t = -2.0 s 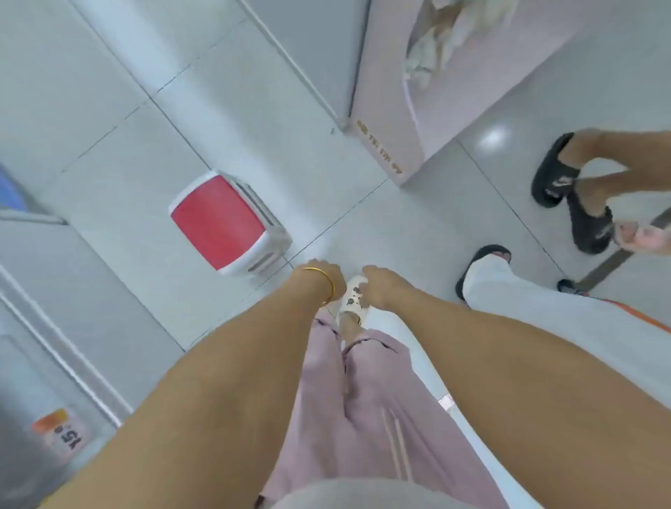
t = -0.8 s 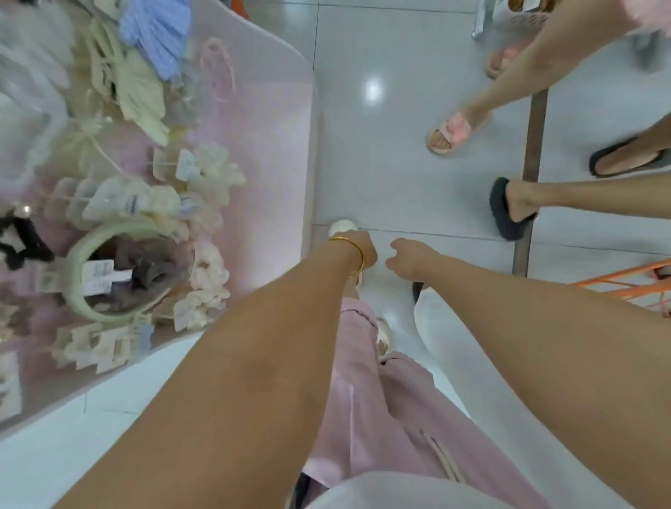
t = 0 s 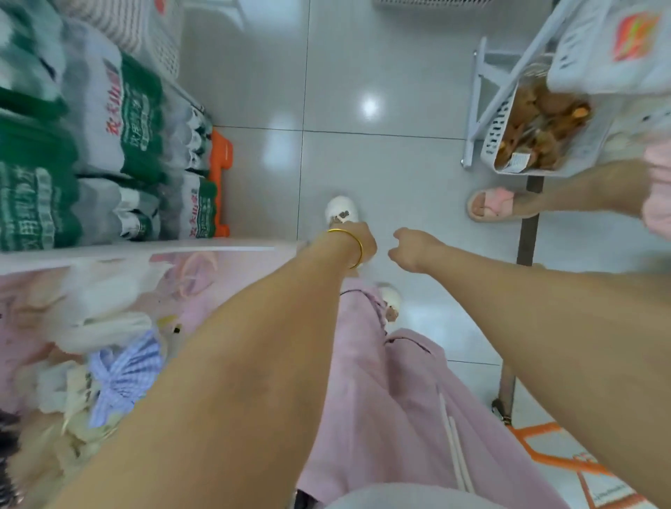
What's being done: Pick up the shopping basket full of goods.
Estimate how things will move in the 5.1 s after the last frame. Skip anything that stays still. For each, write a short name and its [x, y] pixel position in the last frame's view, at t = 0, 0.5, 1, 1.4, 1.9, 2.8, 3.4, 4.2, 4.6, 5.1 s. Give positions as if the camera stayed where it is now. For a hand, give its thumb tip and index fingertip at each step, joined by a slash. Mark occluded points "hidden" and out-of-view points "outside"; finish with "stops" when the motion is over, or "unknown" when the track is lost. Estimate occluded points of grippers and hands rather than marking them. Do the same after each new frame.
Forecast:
white shopping basket with orange handles: [432, 3] [432, 3] [432, 3] [436, 3] [413, 5] outside outside [381, 178] [388, 274] [382, 435]
left hand: [363, 237]/[356, 228] outside outside outside outside outside outside [444, 202]/[437, 174] [474, 360]/[462, 335] outside
right hand: [395, 243]/[398, 230] outside outside outside outside outside outside [375, 159]/[380, 140] [392, 332]/[392, 305] outside

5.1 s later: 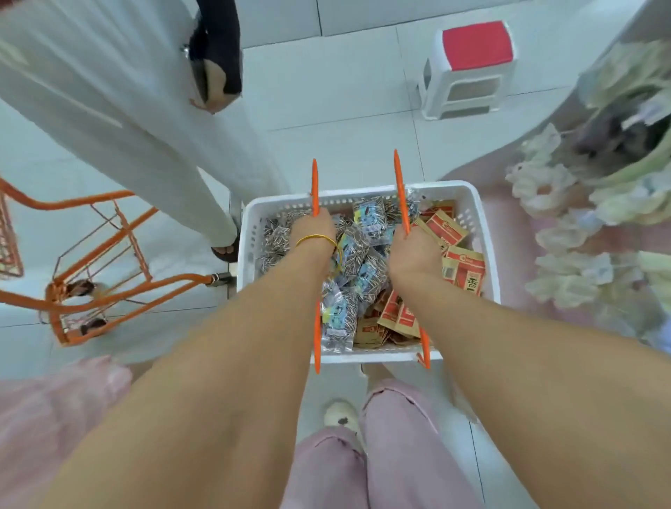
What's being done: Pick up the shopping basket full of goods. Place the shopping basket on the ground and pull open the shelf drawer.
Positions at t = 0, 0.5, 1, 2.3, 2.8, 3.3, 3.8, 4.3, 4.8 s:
white shopping basket with orange handles: [367, 273] [374, 113] outside outside outside outside outside stops
left hand: [324, 209]/[329, 224] [333, 20]/[335, 42] outside outside unknown
right hand: [400, 223]/[397, 245] [404, 18]/[401, 47] outside outside outside outside outside outside outside

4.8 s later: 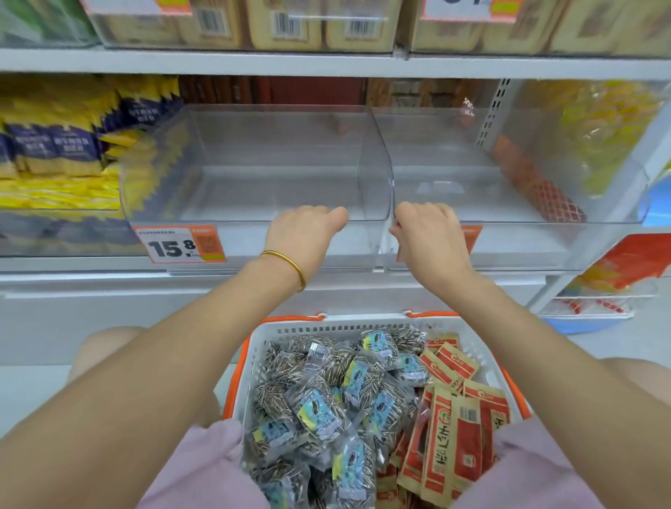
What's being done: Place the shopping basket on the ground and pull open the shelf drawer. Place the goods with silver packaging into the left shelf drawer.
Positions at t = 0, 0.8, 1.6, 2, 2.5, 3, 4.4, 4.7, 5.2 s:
clear shelf drawer with 15.8 tag: [262, 184] [267, 207] stops
clear shelf drawer with 12.8 tag: [508, 184] [493, 184] stops
silver seed packet with blue label: [377, 346] [377, 346] [383, 346] [390, 331] [364, 330] [270, 263] [220, 183] stops
silver seed packet with blue label: [409, 367] [409, 367] [412, 358] [420, 350] [400, 333] [316, 295] hidden hidden hidden
left hand: [307, 228]/[337, 210] [370, 302]/[390, 297] [378, 342]/[381, 318] [395, 354]/[378, 310] [372, 356]/[356, 302] [281, 300]/[247, 246] [240, 221]/[241, 217] [239, 218]/[239, 218] [227, 218]/[232, 224]
right hand: [400, 221]/[403, 229] [437, 280]/[432, 273] [413, 364]/[425, 364] [411, 360]/[417, 349] [404, 345]/[394, 331] [261, 316]/[279, 282] [209, 182]/[228, 158] [210, 188]/[220, 151] [242, 167]/[241, 154]

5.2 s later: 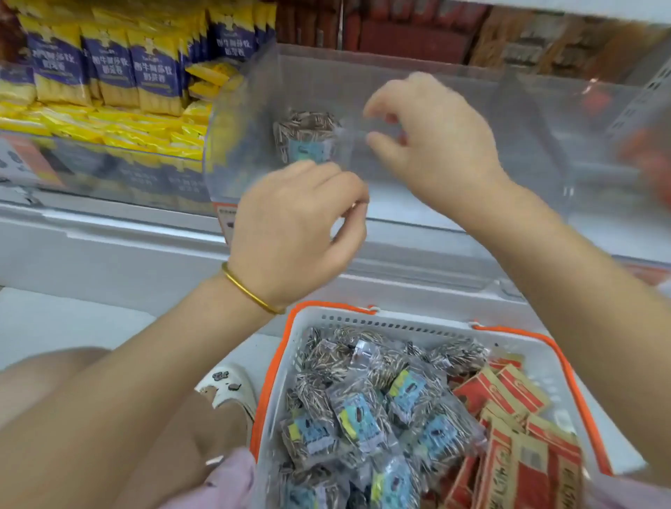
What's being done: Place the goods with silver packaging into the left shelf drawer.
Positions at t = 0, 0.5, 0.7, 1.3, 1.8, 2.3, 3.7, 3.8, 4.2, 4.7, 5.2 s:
silver seed packet with blue label: [409, 390] [401, 394] [403, 382] [430, 359] [438, 364] [439, 354] hidden hidden hidden hidden hidden
silver seed packet with blue label: hidden [379, 360] [376, 357] [396, 331] [398, 340] [402, 348] [287, 173] [286, 173] [289, 172] [286, 159] [286, 159]
silver seed packet with blue label: [360, 418] [360, 418] [360, 418] [360, 418] [360, 418] [360, 418] [360, 418] [360, 418] [360, 418] [360, 418] [382, 388]
left hand: [356, 200]/[354, 206] [387, 372]/[385, 342] [390, 380]/[382, 346] [409, 348]/[402, 327] [399, 348]/[408, 321] [411, 379]/[401, 344] [336, 203]/[316, 223] [334, 202]/[317, 224] [335, 199]/[318, 224] [367, 338]/[364, 336] [287, 401]/[319, 379]
right hand: [374, 131]/[371, 113] [414, 381]/[433, 386] [423, 378]/[430, 362] [446, 334]/[441, 341] [442, 334]/[413, 334] [424, 358]/[421, 333] [279, 175]/[299, 137] [278, 174]/[298, 137] [285, 180]/[303, 133] [395, 334]/[391, 328] [381, 393]/[396, 383]

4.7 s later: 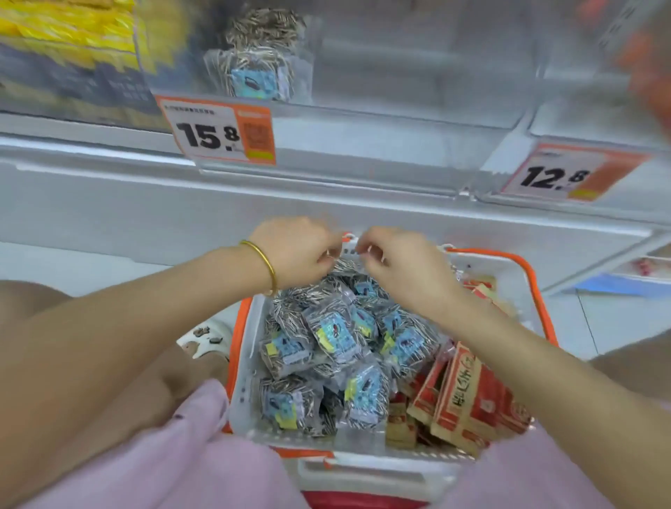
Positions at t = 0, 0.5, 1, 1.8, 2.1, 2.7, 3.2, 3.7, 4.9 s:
silver seed packet with blue label: [334, 335] [360, 307] [377, 290] [385, 334] [409, 286] hidden hidden hidden hidden
silver seed packet with blue label: hidden [300, 322] [335, 321] [350, 314] [357, 246] [261, 76] [250, 82] [250, 80] [247, 98]
left hand: [337, 247]/[335, 250] [267, 321]/[298, 302] [329, 309]/[339, 289] [365, 281]/[362, 281] [291, 80]/[303, 82] [241, 74]/[226, 105] [219, 77]/[237, 102] [219, 89]/[245, 102] [312, 314]/[341, 278]
right hand: [364, 241]/[361, 238] [355, 306]/[371, 299] [370, 285]/[381, 262] [337, 322]/[347, 273] [366, 266]/[349, 237] [253, 105]/[259, 64] [244, 107]/[254, 64] [237, 98]/[251, 68] [351, 344]/[356, 307]

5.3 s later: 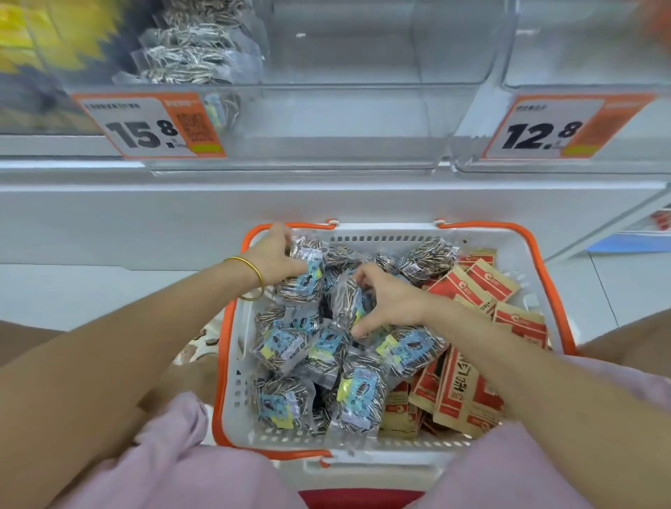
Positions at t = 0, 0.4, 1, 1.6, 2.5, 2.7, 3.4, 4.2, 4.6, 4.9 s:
silver seed packet with blue label: [304, 268] [301, 264] [297, 264] [306, 273] [331, 18] outside outside outside stops
silver seed packet with blue label: [351, 299] [360, 257] [353, 257] [346, 247] outside [307, 34] [278, 11] [288, 25] stops
left hand: [301, 266]/[297, 242] [299, 250]/[305, 240] [298, 267]/[309, 244] [316, 244]/[320, 241] outside outside [236, 11]/outside [236, 9]/outside [235, 4]/outside [242, 9]/outside
right hand: [350, 332]/[352, 279] [362, 270]/[364, 245] [372, 281]/[361, 234] [356, 265]/[354, 233] [286, 16]/outside [309, 51]/outside [273, 27]/outside [291, 27]/outside [284, 21]/outside [284, 22]/outside

